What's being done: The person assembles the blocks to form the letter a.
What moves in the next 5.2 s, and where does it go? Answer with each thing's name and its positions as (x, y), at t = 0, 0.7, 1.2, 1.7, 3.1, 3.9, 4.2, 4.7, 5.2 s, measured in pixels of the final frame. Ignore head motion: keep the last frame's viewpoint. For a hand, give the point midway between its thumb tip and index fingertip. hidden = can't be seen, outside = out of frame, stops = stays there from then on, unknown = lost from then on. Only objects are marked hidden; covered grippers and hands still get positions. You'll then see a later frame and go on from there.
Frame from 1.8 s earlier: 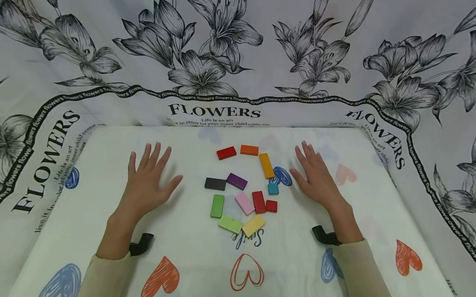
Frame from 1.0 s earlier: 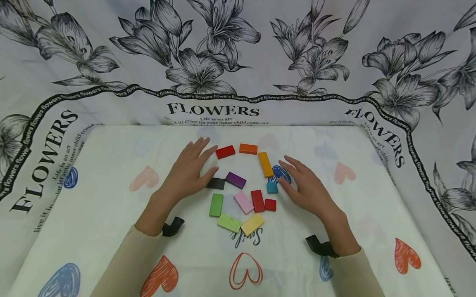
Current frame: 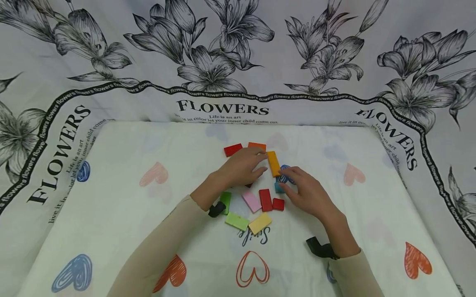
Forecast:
left hand: (262, 164) (273, 170) (274, 170) (276, 169) (268, 169) stops
right hand: (275, 181) (277, 187) (276, 190) (276, 189) (273, 188) (272, 191) (271, 189) (272, 188) (275, 178)

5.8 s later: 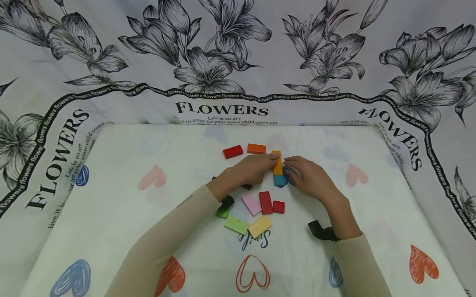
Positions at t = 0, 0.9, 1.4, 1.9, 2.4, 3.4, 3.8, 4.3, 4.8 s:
orange rectangular block: (257, 148) (257, 148) (257, 148) (257, 148) (259, 150) (259, 150) (261, 152) (265, 153) (266, 153)
left hand: (267, 168) (267, 168) (261, 159) (252, 159) (255, 155) (258, 152) (261, 154) (264, 154) (265, 155)
right hand: (280, 169) (280, 170) (273, 172) stops

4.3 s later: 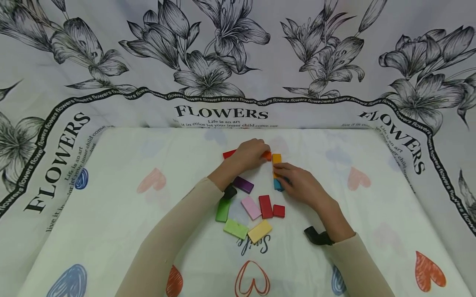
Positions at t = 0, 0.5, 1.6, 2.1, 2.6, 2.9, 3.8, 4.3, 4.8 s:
red rectangular block: (229, 154) (229, 154) hidden (236, 154) (243, 155) (245, 155) stops
left hand: (264, 157) (265, 158) (246, 153) (233, 154) (240, 156) (242, 156) stops

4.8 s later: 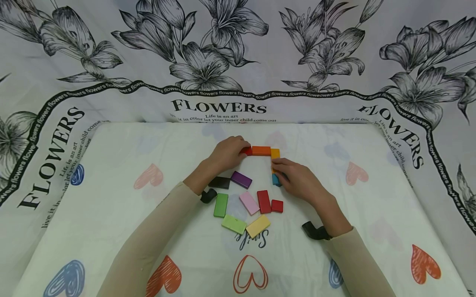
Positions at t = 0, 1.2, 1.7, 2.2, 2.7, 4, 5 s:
left hand: (243, 152) (244, 155) (244, 164) (244, 177) (257, 196) (263, 205) (263, 201)

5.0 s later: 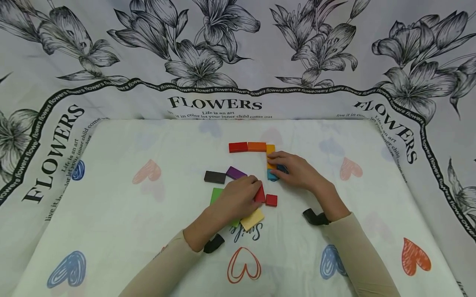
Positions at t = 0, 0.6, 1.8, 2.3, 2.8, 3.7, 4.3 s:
red rectangular block: (260, 193) (266, 184) (272, 193) stops
small red square block: (271, 200) (271, 200) (274, 209) stops
left hand: (257, 195) (263, 185) (271, 196) stops

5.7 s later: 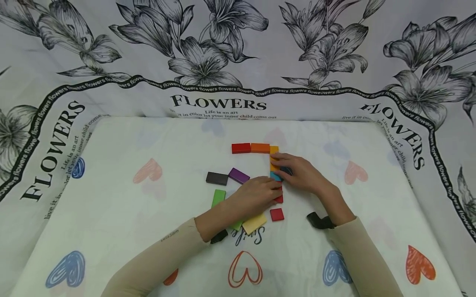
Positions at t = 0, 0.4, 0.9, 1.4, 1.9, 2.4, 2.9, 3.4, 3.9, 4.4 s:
left hand: (276, 200) (276, 200) (275, 200) (275, 200) (275, 200) (265, 192) (245, 180) (237, 180) stops

